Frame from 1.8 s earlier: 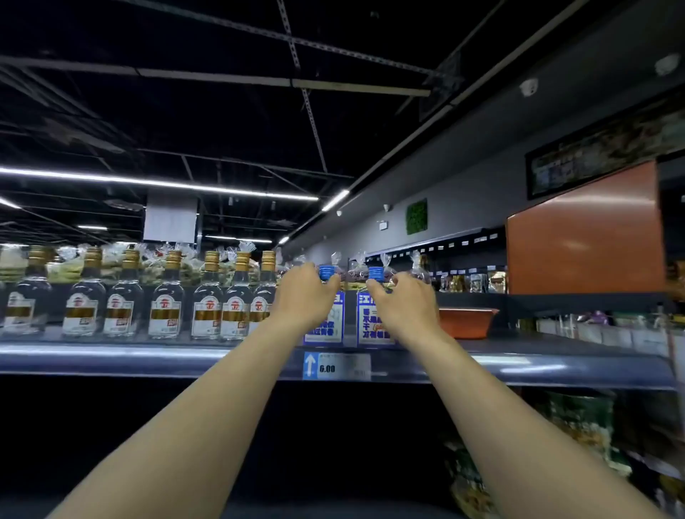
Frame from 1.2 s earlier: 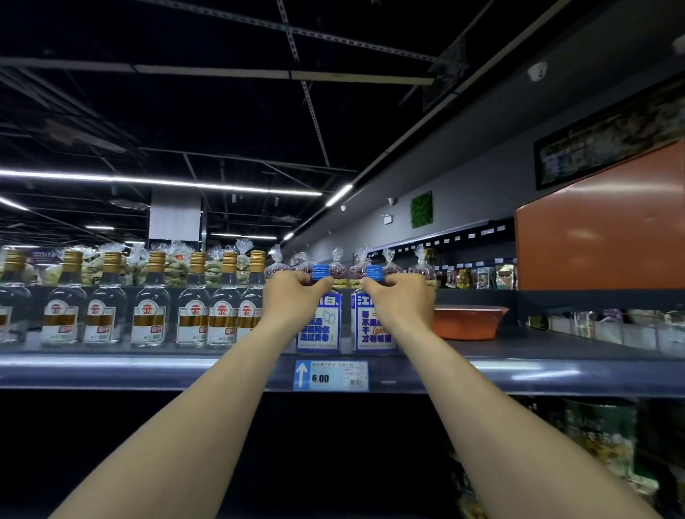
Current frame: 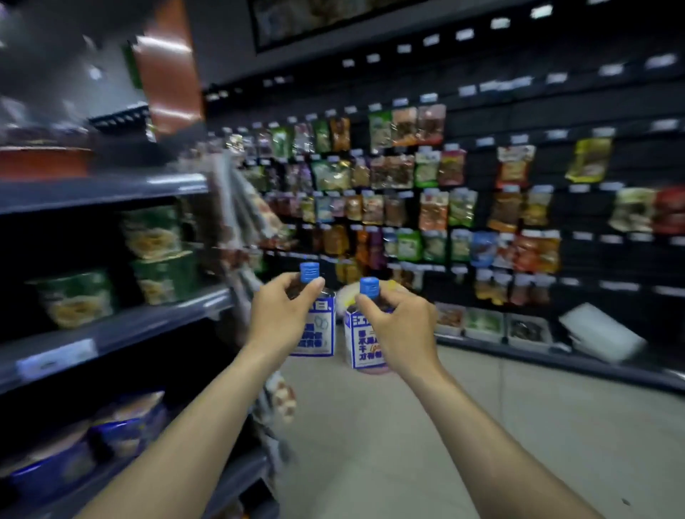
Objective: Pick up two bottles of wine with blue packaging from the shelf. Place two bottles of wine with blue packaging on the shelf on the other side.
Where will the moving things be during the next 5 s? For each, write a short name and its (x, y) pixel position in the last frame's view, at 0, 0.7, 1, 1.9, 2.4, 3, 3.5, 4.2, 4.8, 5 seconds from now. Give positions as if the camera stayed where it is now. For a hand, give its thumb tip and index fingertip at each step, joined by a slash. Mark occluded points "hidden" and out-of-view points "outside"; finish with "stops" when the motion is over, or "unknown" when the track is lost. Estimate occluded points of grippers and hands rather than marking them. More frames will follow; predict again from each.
blue-capped flat liquor bottle: (312, 319) outside outside outside outside outside outside outside outside outside
blue-capped flat liquor bottle: (368, 334) outside outside outside outside outside outside outside outside outside
left hand: (321, 279)/(322, 288) outside outside outside outside outside outside outside outside outside
right hand: (359, 292)/(369, 312) outside outside outside outside outside outside outside outside outside

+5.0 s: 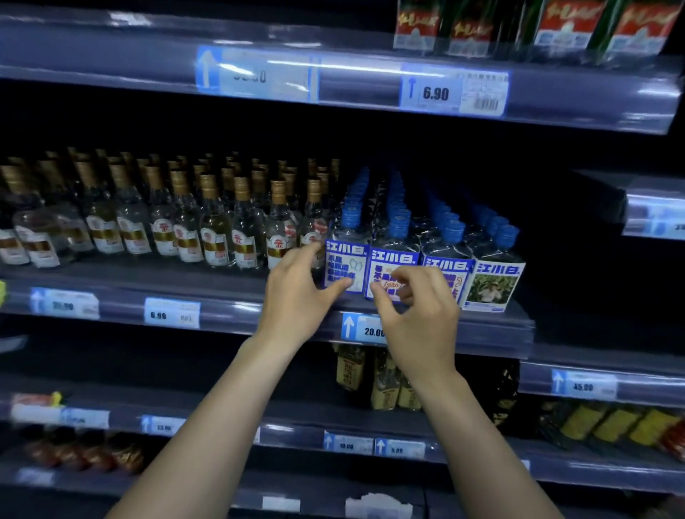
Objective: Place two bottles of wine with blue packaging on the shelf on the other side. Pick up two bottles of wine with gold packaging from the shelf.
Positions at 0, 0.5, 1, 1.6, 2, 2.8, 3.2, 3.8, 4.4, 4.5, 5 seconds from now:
blue-capped flat liquor bottle: (393, 265) (385, 278) stops
left hand: (350, 282)/(324, 247) (185, 451)/(178, 409) unknown
right hand: (378, 283)/(393, 275) (198, 440)/(207, 408) outside unknown

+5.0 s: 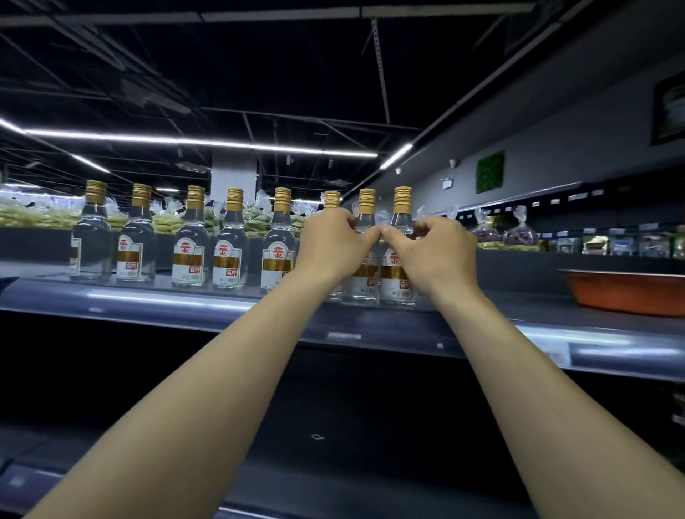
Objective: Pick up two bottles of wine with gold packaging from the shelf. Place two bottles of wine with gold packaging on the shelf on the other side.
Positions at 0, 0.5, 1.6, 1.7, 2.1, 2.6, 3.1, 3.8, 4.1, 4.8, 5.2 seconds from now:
gold-capped clear liquor bottle: (364, 257) (386, 236) hidden hidden hidden hidden hidden hidden hidden hidden hidden
gold-capped clear liquor bottle: (399, 257) (429, 241) hidden hidden hidden hidden hidden hidden hidden hidden hidden
left hand: (381, 222)/(356, 244) (411, 201)/(394, 205) unknown
right hand: (382, 219)/(407, 252) (415, 200)/(435, 231) unknown

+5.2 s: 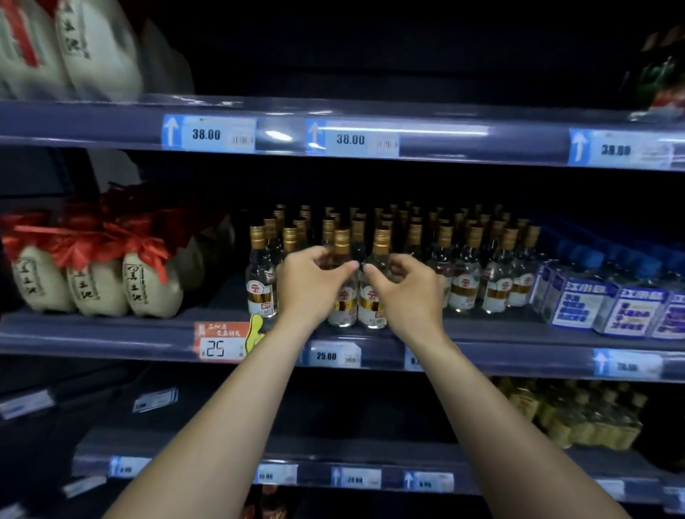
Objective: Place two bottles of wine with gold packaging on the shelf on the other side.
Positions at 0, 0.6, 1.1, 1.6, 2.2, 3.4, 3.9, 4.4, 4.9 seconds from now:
gold-capped clear liquor bottle: (342, 287) (339, 288) (323, 282) (321, 280) (321, 280) hidden hidden hidden hidden
gold-capped clear liquor bottle: (376, 289) (370, 290) (352, 281) (348, 281) (348, 281) hidden hidden hidden hidden
left hand: (357, 262)/(347, 258) (349, 306)/(316, 281) (334, 304)/(311, 296) (329, 317)/(314, 303) outside unknown
right hand: (369, 261)/(380, 266) (367, 306)/(383, 280) (350, 296)/(359, 281) (357, 304)/(370, 277) outside unknown

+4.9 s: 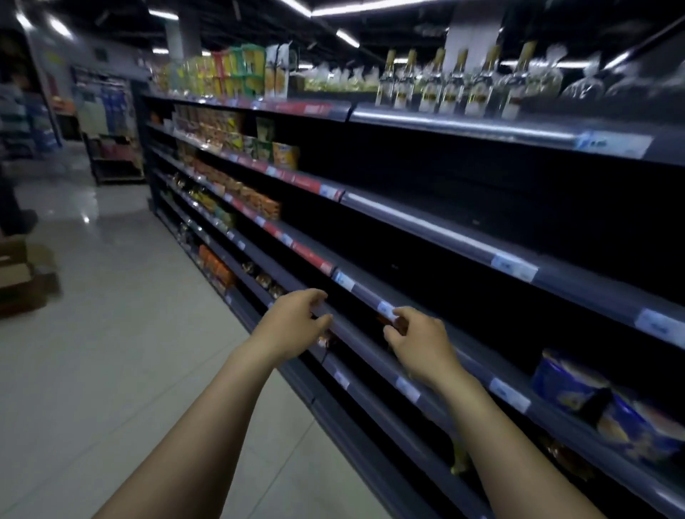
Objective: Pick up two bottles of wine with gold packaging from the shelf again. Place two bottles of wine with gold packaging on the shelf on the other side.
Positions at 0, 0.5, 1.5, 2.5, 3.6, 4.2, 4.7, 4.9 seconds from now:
gold-capped clear liquor bottle: (481, 88) (481, 88) (483, 94) (510, 80) hidden hidden hidden hidden
gold-capped clear liquor bottle: (516, 88) (516, 88) (515, 99) (554, 85) hidden hidden hidden hidden
left hand: (333, 314)/(325, 290) (397, 160)/(396, 145) (499, 70)/(483, 71) (532, 51)/(519, 66) unknown
right hand: (388, 326)/(393, 311) (425, 167)/(435, 158) (507, 80)/(531, 78) (546, 60)/(555, 74) unknown

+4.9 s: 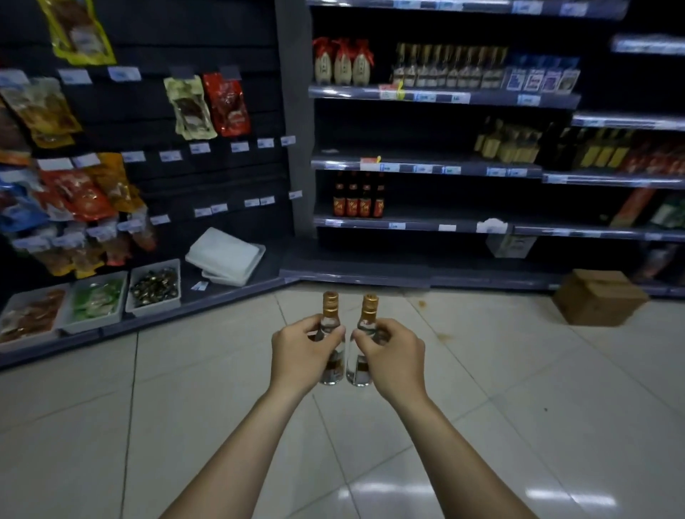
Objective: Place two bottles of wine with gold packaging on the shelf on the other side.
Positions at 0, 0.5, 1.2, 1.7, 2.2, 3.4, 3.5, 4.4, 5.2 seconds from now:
gold-capped clear liquor bottle: (331, 346) (412, 220) (447, 135) (448, 80) (444, 80) (439, 79) (438, 79) (438, 79) hidden
gold-capped clear liquor bottle: (363, 348) (429, 226) (471, 138) (470, 84) (457, 81) (451, 80) (448, 82) (448, 82) hidden
left hand: (344, 329)/(342, 328) (424, 203)/(423, 201) (460, 118)/(457, 118) (465, 59)/(458, 61) (457, 61)/(445, 60) (447, 82)/(439, 78) (448, 82)/(442, 78) (421, 190)/(406, 189) (318, 441)/(291, 481)
right hand: (355, 333)/(359, 331) (430, 206)/(432, 207) (474, 119)/(476, 121) (474, 66)/(476, 69) (460, 61)/(465, 64) (454, 75)/(464, 66) (457, 77)/(465, 67) (430, 181)/(422, 179) (301, 382)/(271, 387)

